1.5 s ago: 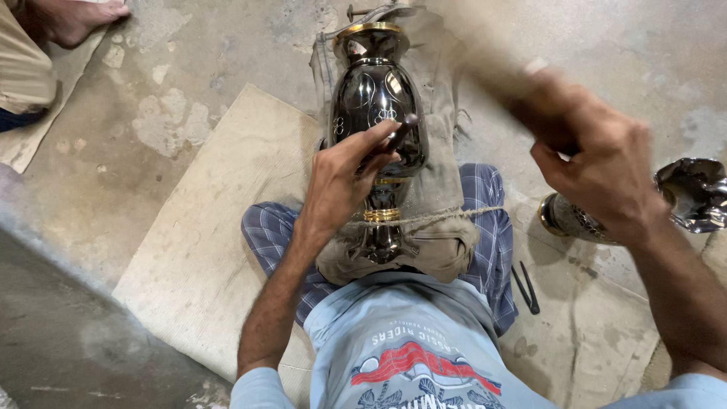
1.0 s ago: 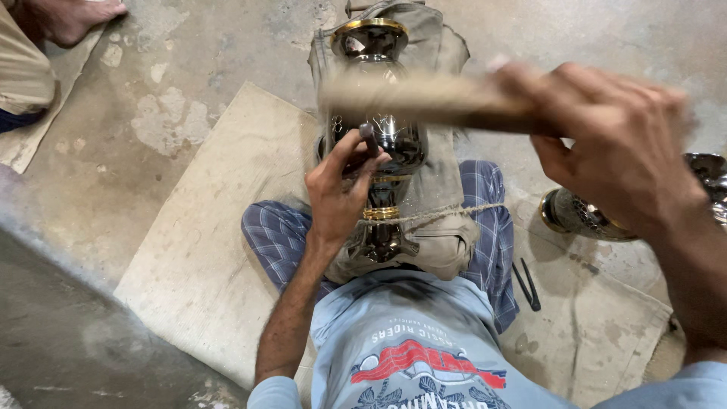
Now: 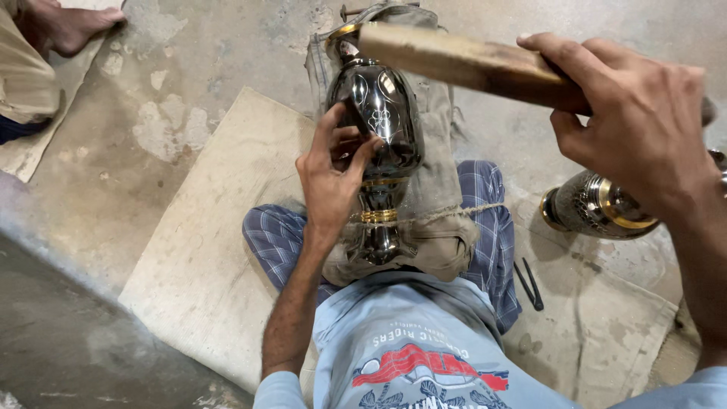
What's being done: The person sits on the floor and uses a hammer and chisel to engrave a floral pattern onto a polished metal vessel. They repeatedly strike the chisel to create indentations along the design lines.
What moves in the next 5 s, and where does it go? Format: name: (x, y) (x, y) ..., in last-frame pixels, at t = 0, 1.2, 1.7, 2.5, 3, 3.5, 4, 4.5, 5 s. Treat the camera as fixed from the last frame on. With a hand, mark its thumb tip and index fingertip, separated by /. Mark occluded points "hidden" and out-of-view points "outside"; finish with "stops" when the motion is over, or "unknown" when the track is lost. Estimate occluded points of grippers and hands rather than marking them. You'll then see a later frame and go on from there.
wooden mallet stick: (523, 75) (502, 64) (480, 48) (503, 82) (503, 92) (506, 97) (514, 96) (483, 94) (508, 83)
dark metal chisel: (358, 120) (364, 120) (364, 119) (367, 127) (367, 134) (375, 136) (380, 133) (382, 139) (395, 139)
left hand: (373, 141)/(347, 104) (378, 146)/(357, 106) (379, 147)/(355, 107) (378, 149)/(362, 116) (378, 151)/(361, 119) (383, 154)/(370, 119) (387, 156)/(377, 117) (382, 156)/(377, 124) (390, 162)/(393, 126)
right hand: (565, 106)/(535, 44) (523, 69)/(466, 29) (522, 83)/(488, 11) (519, 91)/(474, 56) (528, 89)/(462, 55) (533, 98)/(479, 64) (539, 98)/(498, 62) (527, 122)/(512, 60) (527, 124)/(532, 85)

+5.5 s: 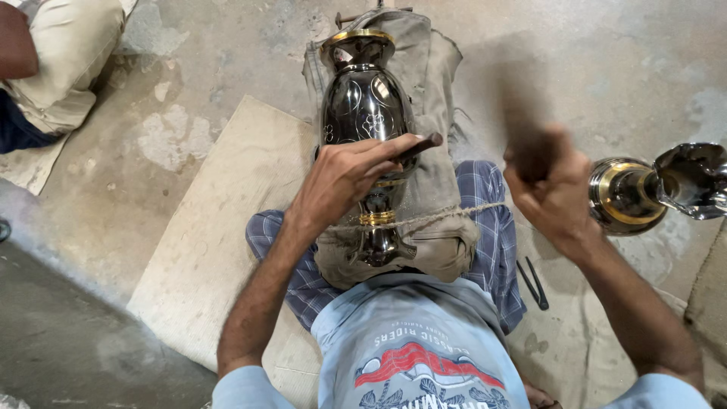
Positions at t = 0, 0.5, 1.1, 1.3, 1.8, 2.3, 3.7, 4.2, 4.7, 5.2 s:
wooden mallet stick: (525, 119) (515, 176) (506, 185) (486, 139) (445, 126) (432, 131) (492, 117) (515, 112) (525, 86) (481, 39)
dark metal chisel: (413, 149) (428, 166) (432, 167) (299, 102) (304, 121) (312, 126) (408, 115) (419, 131) (409, 117) (364, 110)
left hand: (395, 167)/(415, 136) (391, 171)/(432, 151) (397, 164)/(433, 151) (327, 117)/(313, 95) (296, 103)/(316, 100) (301, 111)/(321, 104) (392, 150)/(407, 106) (394, 157)/(422, 120) (390, 150)/(406, 110) (377, 141)/(362, 100)
right hand: (515, 151)/(520, 135) (503, 176)/(516, 156) (491, 177)/(508, 161) (467, 186)/(472, 146) (426, 175)/(414, 140) (434, 197)/(419, 160) (488, 173)/(504, 137) (516, 157)/(536, 117) (523, 135)/(535, 87) (523, 86)/(497, 20)

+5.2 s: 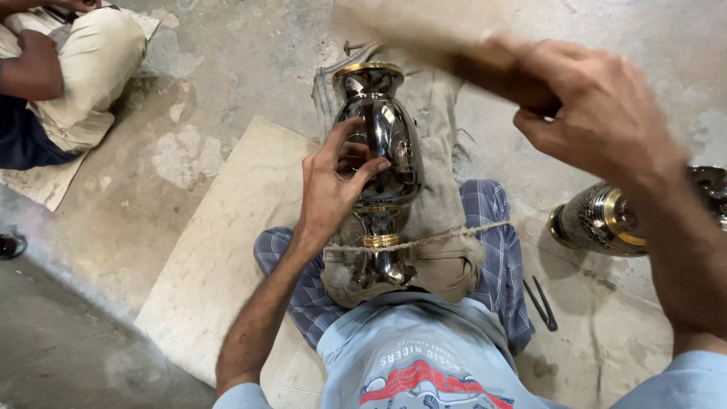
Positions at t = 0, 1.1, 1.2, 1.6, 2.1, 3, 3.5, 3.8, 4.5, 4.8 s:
wooden mallet stick: (483, 66) (505, 156) (540, 170) (525, 200) (481, 191) (493, 214) (562, 199) (495, 198) (522, 101) (514, 59)
dark metal chisel: (370, 132) (420, 149) (411, 124) (432, 152) (439, 177) (439, 191) (439, 177) (438, 175) (412, 125) (386, 117)
left hand: (383, 161)/(369, 122) (399, 172)/(420, 137) (399, 159)/(415, 120) (406, 177)/(435, 144) (407, 185)/(443, 168) (406, 189)/(434, 179) (405, 186)/(439, 169) (403, 182)/(435, 166) (396, 158)/(406, 121) (389, 156)/(382, 114)
right hand: (525, 110)/(498, 49) (528, 191)/(531, 142) (518, 197)/(541, 164) (449, 232)/(457, 224) (466, 230)/(484, 210) (486, 229)/(498, 222) (500, 222)/(511, 217) (498, 226)/(508, 216) (512, 166)/(521, 116) (517, 123)/(527, 53)

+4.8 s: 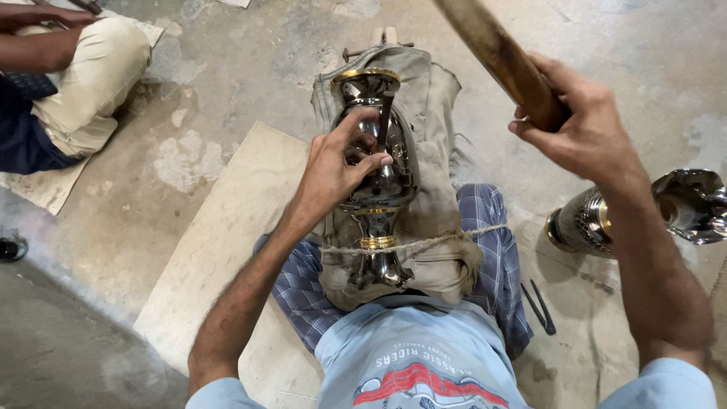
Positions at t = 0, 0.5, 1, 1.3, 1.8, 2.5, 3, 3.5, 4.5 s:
wooden mallet stick: (509, 66) (487, 76) (496, 87) (494, 99) (514, 109) (508, 80) (496, 86) (527, 116) (553, 222)
dark metal chisel: (384, 122) (390, 128) (391, 126) (395, 129) (381, 134) (379, 132) (394, 128) (414, 134) (442, 189)
left hand: (387, 160)/(380, 119) (392, 165)/(388, 120) (391, 167)/(386, 121) (394, 168)/(390, 126) (392, 164)/(383, 122) (393, 161)/(377, 122) (399, 166)/(391, 123) (403, 171)/(412, 132) (402, 192)/(437, 179)
right hand: (512, 128)/(521, 59) (527, 110)/(504, 59) (538, 122)/(513, 71) (527, 121)/(499, 79) (538, 130)/(511, 88) (534, 104)/(494, 52) (534, 115)/(512, 69) (534, 153)/(535, 100) (507, 224)/(521, 209)

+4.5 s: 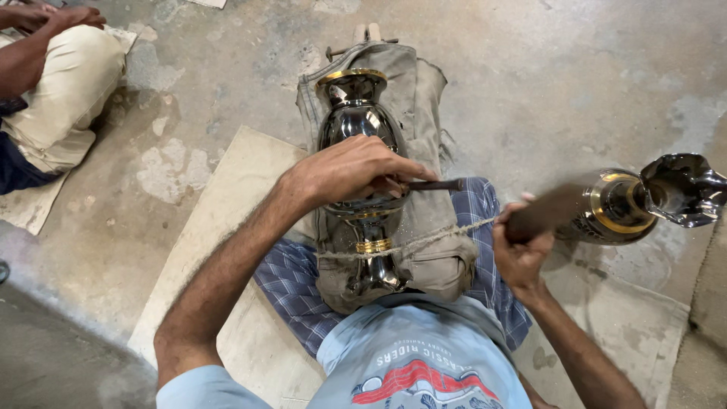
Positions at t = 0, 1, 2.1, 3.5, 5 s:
wooden mallet stick: (545, 211) (532, 215) (544, 188) (473, 89) (463, 96)
dark metal chisel: (434, 185) (412, 150) (427, 180) (368, 137) (375, 140)
left hand: (394, 191)/(429, 175) (389, 179)/(412, 142) (394, 192)/(423, 170) (375, 169)/(364, 131) (382, 172)/(369, 131)
right hand: (500, 216)/(514, 201) (444, 241)/(453, 238) (504, 199)/(508, 187) (511, 106)/(472, 66) (499, 119)/(462, 77)

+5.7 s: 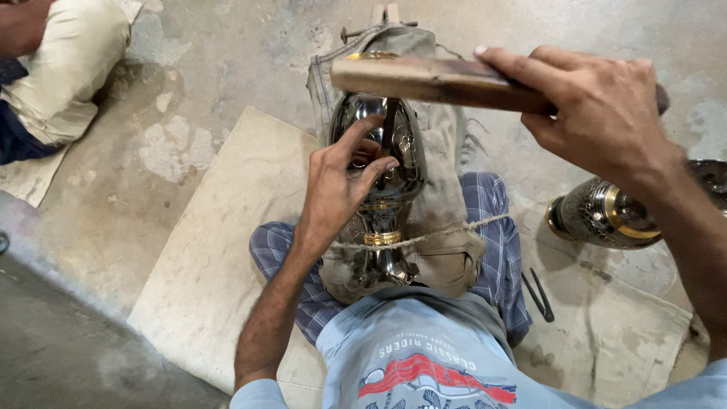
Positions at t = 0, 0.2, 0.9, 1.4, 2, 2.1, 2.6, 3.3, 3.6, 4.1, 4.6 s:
wooden mallet stick: (494, 86) (499, 93) (500, 134) (552, 160) (541, 192) (519, 200) (527, 149) (526, 146) (565, 91) (531, 73) (473, 26)
dark metal chisel: (389, 127) (395, 128) (426, 146) (431, 157) (443, 182) (445, 198) (415, 121) (429, 139) (434, 136) (407, 112) (368, 113)
left hand: (394, 163)/(383, 121) (395, 165)/(389, 121) (403, 177)/(421, 135) (406, 184)/(430, 143) (405, 191)/(442, 172) (397, 186)/(445, 178) (401, 160)/(413, 115) (402, 167)/(429, 128) (406, 165)/(431, 125) (398, 151)/(404, 109) (385, 146)/(366, 105)
right hand: (525, 110)/(500, 60) (536, 121)/(502, 68) (528, 173)/(531, 132) (523, 185)/(543, 172) (534, 193)/(552, 177) (531, 203)/(538, 185) (520, 198)/(542, 155) (549, 174)/(560, 130) (549, 152)/(562, 119) (542, 123)/(538, 62) (507, 62)/(470, 16)

